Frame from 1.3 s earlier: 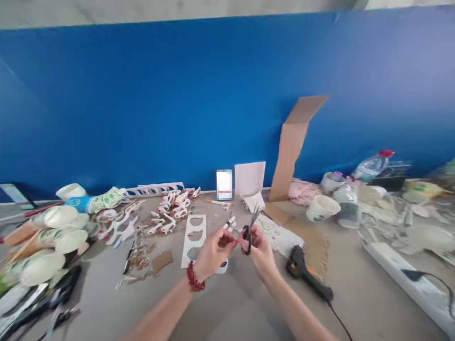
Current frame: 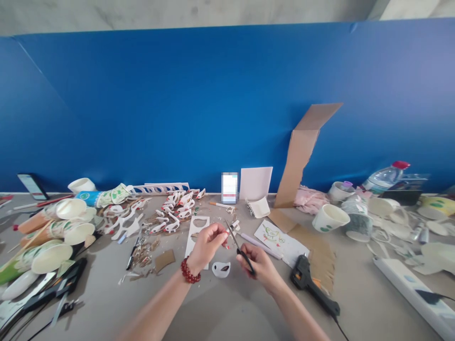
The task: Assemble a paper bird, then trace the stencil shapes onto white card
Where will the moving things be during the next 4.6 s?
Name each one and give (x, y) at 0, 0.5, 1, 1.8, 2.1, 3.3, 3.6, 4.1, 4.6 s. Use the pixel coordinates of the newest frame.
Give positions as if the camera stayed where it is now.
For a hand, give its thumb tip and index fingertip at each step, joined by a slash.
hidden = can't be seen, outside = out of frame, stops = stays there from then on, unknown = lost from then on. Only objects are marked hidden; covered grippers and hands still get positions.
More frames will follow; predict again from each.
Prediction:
black-handled scissors: (239, 250) (252, 244) (256, 241) (236, 254) (235, 254) (258, 273) (256, 278) (259, 280) (261, 282)
tiny red paper beak: (227, 231) (240, 244) (241, 248) (227, 231) (227, 231) (222, 240) (220, 256) (231, 271) (233, 265)
left hand: (228, 233)/(227, 238) (236, 244)/(242, 246) (239, 250)/(243, 254) (226, 231)/(226, 237) (227, 232)/(226, 238) (222, 238)/(220, 242) (222, 258)/(218, 259) (229, 274)/(230, 275) (233, 264)/(232, 269)
right hand: (235, 254)/(245, 261) (239, 248)/(244, 245) (245, 249)/(251, 245) (231, 260)/(239, 264) (231, 260)/(241, 264) (267, 284)/(270, 281) (260, 287)/(260, 281) (240, 276)/(238, 277) (300, 284)/(302, 270)

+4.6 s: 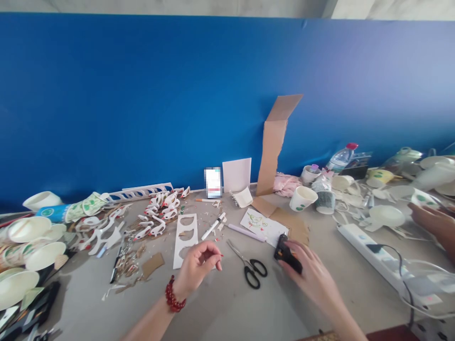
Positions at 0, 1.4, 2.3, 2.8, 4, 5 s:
black hot glue gun: (289, 256) (252, 266) (253, 266) (253, 267) (296, 250) (299, 258)
tiny red paper beak: (221, 255) (219, 259) (218, 260) (218, 260) (196, 232) (198, 258)
left hand: (220, 254)/(220, 259) (213, 261)/(217, 265) (213, 262)/(216, 265) (213, 261)/(217, 265) (192, 234)/(193, 236) (200, 257)/(198, 260)
right hand: (282, 259)/(283, 247) (251, 277)/(255, 288) (250, 277)/(259, 295) (252, 280)/(260, 297) (295, 256)/(299, 252) (216, 267)/(211, 258)

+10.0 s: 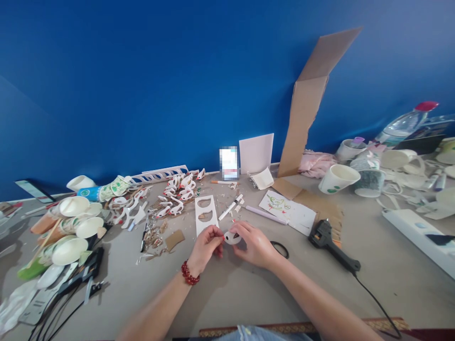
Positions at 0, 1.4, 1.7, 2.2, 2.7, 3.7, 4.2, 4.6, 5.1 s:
white paper bird body: (232, 238) (231, 239) (231, 238) (237, 228) (236, 229) (234, 239) stops
tiny red paper beak: (223, 237) (223, 238) (223, 238) (228, 229) (227, 230) (225, 238) (224, 242) stops
small brown cardboard piece with white back: (174, 240) (174, 240) (174, 240) (174, 240) (174, 240) (174, 240) (176, 237) (189, 235) (197, 237)
left hand: (225, 237)/(221, 238) (225, 237)/(221, 239) (223, 234)/(220, 238) (201, 219)/(200, 232) (203, 240)/(207, 222) (235, 253)/(235, 236) (175, 240)/(176, 234) (187, 228)/(192, 224) (193, 231)/(200, 229)
right hand: (238, 245)/(231, 235) (238, 246)/(230, 237) (237, 245)/(230, 235) (242, 237)/(237, 225) (239, 235)/(235, 225) (264, 244)/(254, 235) (263, 240)/(255, 234) (263, 238)/(258, 235) (261, 237)/(257, 234)

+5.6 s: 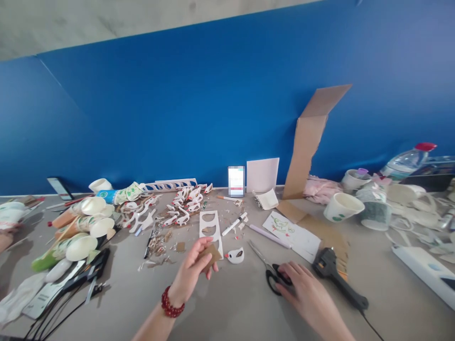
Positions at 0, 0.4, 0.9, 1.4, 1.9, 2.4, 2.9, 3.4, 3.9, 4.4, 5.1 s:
black-handled scissors: (269, 267) (273, 266) (272, 268) (280, 270) (283, 268) (279, 265) (263, 280) (252, 278) stops
small brown cardboard piece with white back: (210, 255) (217, 256) (187, 263) (182, 263) stops
small white card scrap: hidden hidden hidden hidden (185, 239) (240, 264) (237, 253) stops
left hand: (211, 251)/(212, 240) (217, 252)/(221, 241) (189, 254)/(189, 255) (180, 245)/(181, 241) (185, 241)/(186, 238) (240, 265)/(235, 269) (235, 257)/(242, 257) (237, 257)/(241, 266) (236, 257)/(244, 261) (235, 257)/(243, 264) (236, 256)/(243, 267)
right hand: (279, 280)/(280, 278) (288, 279)/(290, 279) (286, 280)/(286, 277) (286, 274)/(283, 271) (278, 268)/(282, 280) (249, 269)/(253, 266) (255, 299)/(256, 305) (246, 297)/(256, 308) (243, 295)/(254, 307) (242, 293)/(255, 309) (241, 293)/(257, 312)

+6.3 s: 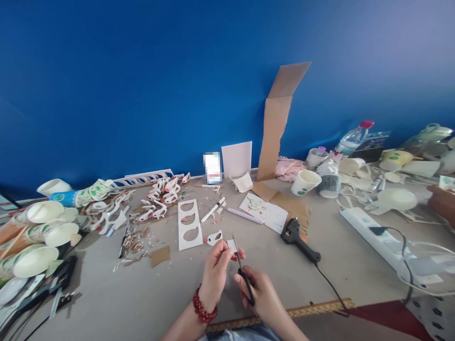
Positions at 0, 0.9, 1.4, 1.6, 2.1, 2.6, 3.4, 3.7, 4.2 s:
small white card scrap: (232, 246) (227, 244) (226, 244) (225, 244) (224, 243) (223, 243) (223, 244) (224, 246) (217, 240)
left hand: (233, 250)/(239, 258) (228, 247)/(235, 253) (226, 247)/(234, 251) (225, 248)/(233, 251) (225, 247)/(232, 251) (224, 247)/(232, 250) (224, 248)/(232, 253) (226, 249)/(234, 257) (218, 242)/(221, 251)
right hand: (233, 272)/(244, 290) (230, 275)/(239, 289) (228, 275)/(238, 289) (228, 275)/(237, 289) (226, 275)/(238, 289) (226, 273)/(240, 289) (224, 274)/(240, 287) (225, 272)/(239, 285) (235, 275)/(243, 288)

